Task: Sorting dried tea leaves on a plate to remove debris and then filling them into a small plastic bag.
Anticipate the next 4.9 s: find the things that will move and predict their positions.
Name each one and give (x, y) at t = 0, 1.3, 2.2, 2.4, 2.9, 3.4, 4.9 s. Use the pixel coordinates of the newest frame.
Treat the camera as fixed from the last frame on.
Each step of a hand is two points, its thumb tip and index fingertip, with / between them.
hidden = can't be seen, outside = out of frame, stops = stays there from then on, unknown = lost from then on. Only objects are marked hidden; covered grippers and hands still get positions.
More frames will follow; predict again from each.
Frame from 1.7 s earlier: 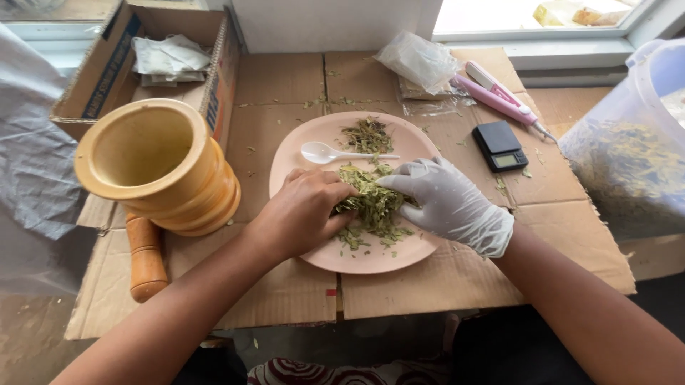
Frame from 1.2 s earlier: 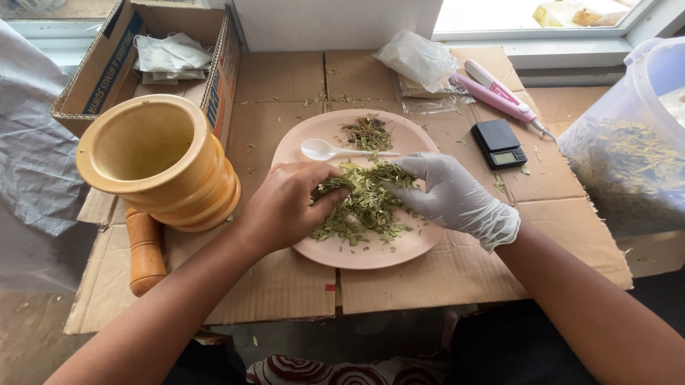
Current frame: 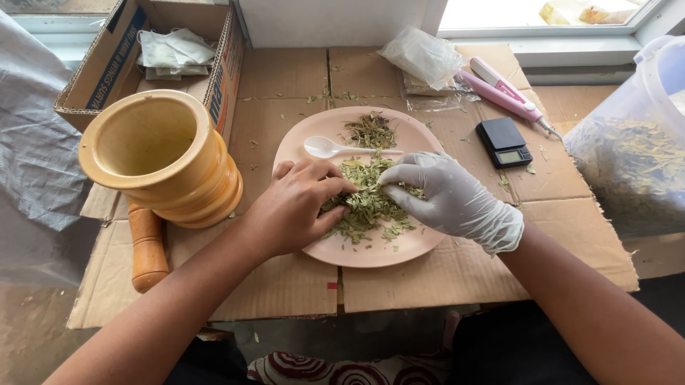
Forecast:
left hand: (345, 213)/(353, 192) (345, 213)/(350, 196) (343, 211)/(350, 199) (344, 211)/(349, 199) (361, 211)/(363, 202) (356, 204)/(355, 197) (332, 215)/(330, 191)
right hand: (385, 190)/(377, 185) (393, 182)/(382, 178) (380, 207)/(386, 205) (377, 209)/(385, 202) (366, 211)/(365, 208) (368, 204)/(363, 206) (392, 200)/(383, 194)

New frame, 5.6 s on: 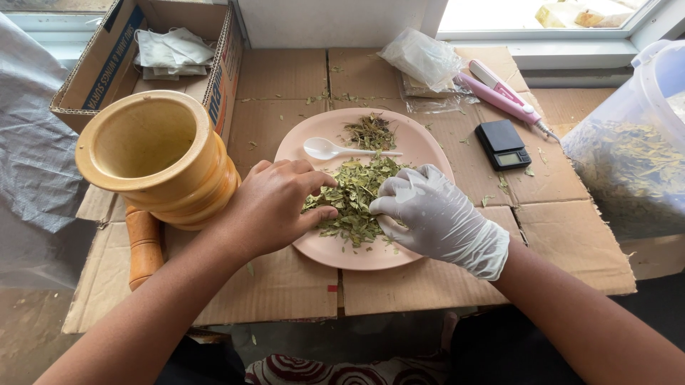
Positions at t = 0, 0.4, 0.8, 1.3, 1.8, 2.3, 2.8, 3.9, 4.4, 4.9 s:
left hand: (334, 212)/(333, 187) (331, 213)/(332, 190) (344, 207)/(346, 185) (363, 206)/(355, 209) (361, 205)/(359, 199) (359, 204)/(357, 198) (364, 197)/(361, 200) (335, 197)/(335, 181) (328, 212)/(320, 173) (315, 219)/(314, 197)
right hand: (381, 220)/(383, 213) (377, 219)/(384, 218) (376, 215)/(381, 212) (371, 208)/(373, 205) (370, 208)/(369, 202) (371, 207)/(368, 201) (367, 207)/(367, 188) (376, 117)/(373, 108) (389, 121)/(376, 115) (424, 198)/(410, 184)

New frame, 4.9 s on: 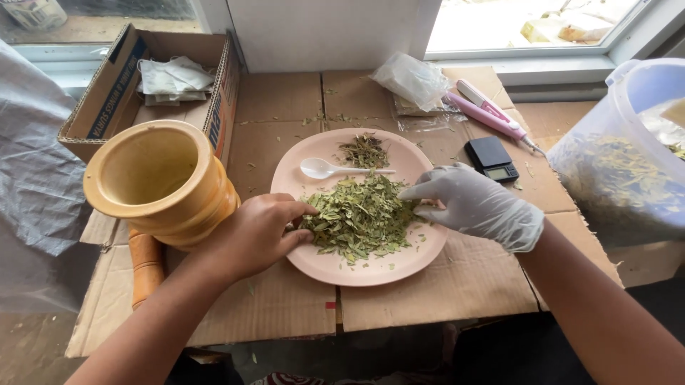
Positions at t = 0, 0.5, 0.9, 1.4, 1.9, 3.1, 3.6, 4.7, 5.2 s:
left hand: (312, 236)/(311, 215) (338, 238)/(337, 192) (344, 247)/(339, 197) (342, 237)/(343, 209) (338, 250)/(337, 217) (334, 232)/(333, 227) (346, 230)/(347, 230) (348, 230)/(345, 233) (338, 232)/(338, 210)
right hand: (417, 213)/(403, 200) (392, 212)/(375, 186) (372, 240)/(359, 194) (378, 221)/(364, 204) (374, 220)/(360, 195) (376, 221)/(360, 195) (358, 228)/(353, 221) (358, 226)/(355, 227) (371, 158)/(373, 152)

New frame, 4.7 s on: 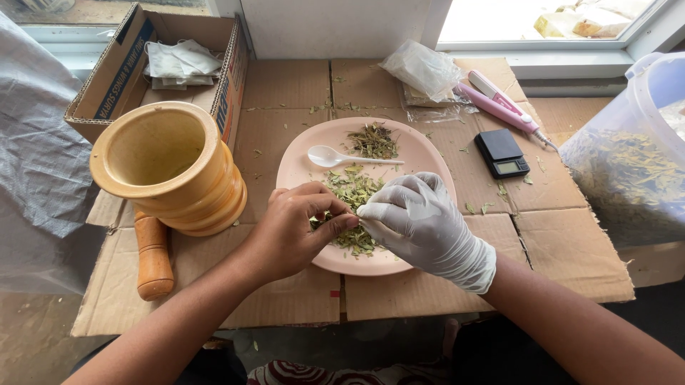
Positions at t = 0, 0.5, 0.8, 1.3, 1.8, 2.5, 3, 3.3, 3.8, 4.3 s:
left hand: (355, 218)/(352, 222) (344, 220)/(345, 199) (331, 229)/(329, 196) (317, 225)/(315, 206) (341, 222)/(333, 197) (339, 208)/(333, 185) (335, 208)/(327, 181) (332, 212)/(325, 184) (328, 194)/(337, 186) (322, 192)/(326, 184)
right hand: (365, 215)/(363, 216) (380, 147)/(381, 142) (393, 160)/(385, 145) (425, 215)/(409, 197) (389, 171)/(389, 170) (389, 173)/(395, 162) (385, 148)/(395, 144) (382, 131)/(386, 124) (373, 165)/(350, 170) (357, 171)/(363, 168)

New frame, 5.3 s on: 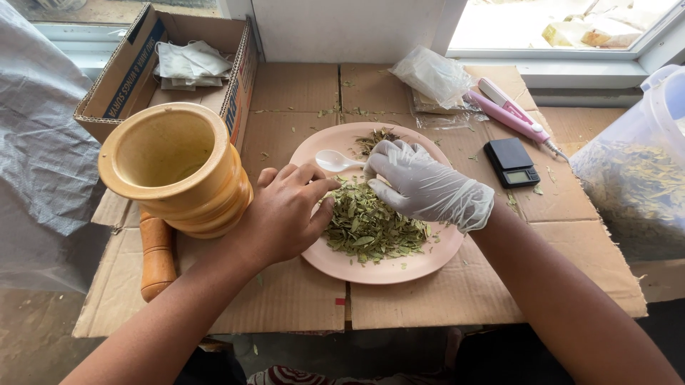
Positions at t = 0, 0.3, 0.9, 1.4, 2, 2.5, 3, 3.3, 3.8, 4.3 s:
left hand: (332, 201)/(336, 190) (332, 202)/(335, 191) (334, 210)/(340, 192) (374, 218)/(368, 191) (387, 219)/(380, 190) (361, 235)/(358, 190) (336, 225)/(337, 213) (365, 257)/(360, 182) (364, 241)/(368, 195) (362, 240)/(368, 192)
right hand: (368, 184)/(377, 181) (371, 170)/(376, 176) (396, 163)/(372, 162) (414, 185)/(377, 175) (415, 176)/(376, 169) (450, 199)/(431, 189) (412, 204)/(409, 202) (432, 240)/(433, 226) (427, 220)/(426, 215) (407, 189)/(402, 189)

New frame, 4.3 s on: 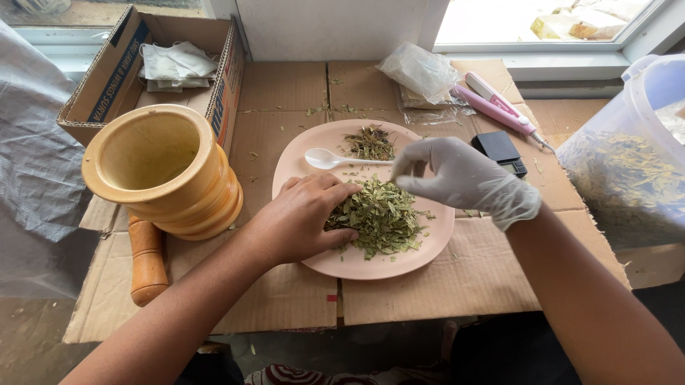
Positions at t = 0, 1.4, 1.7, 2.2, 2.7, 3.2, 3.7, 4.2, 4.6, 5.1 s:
left hand: (352, 236)/(357, 188) (348, 215)/(362, 181) (347, 196)/(353, 172) (346, 193)/(351, 180) (344, 201)/(355, 183) (332, 206)/(353, 183) (334, 202)/(350, 184) (348, 211)/(354, 186) (351, 217)/(358, 196) (363, 233)/(371, 205)
right hand: (395, 184)/(390, 184) (381, 204)/(361, 188) (386, 191)/(371, 171) (391, 189)/(374, 178) (388, 186)/(368, 172) (399, 181)/(377, 169) (400, 188)/(382, 171) (382, 203)/(368, 189) (403, 185)/(390, 182) (396, 217)/(381, 201)

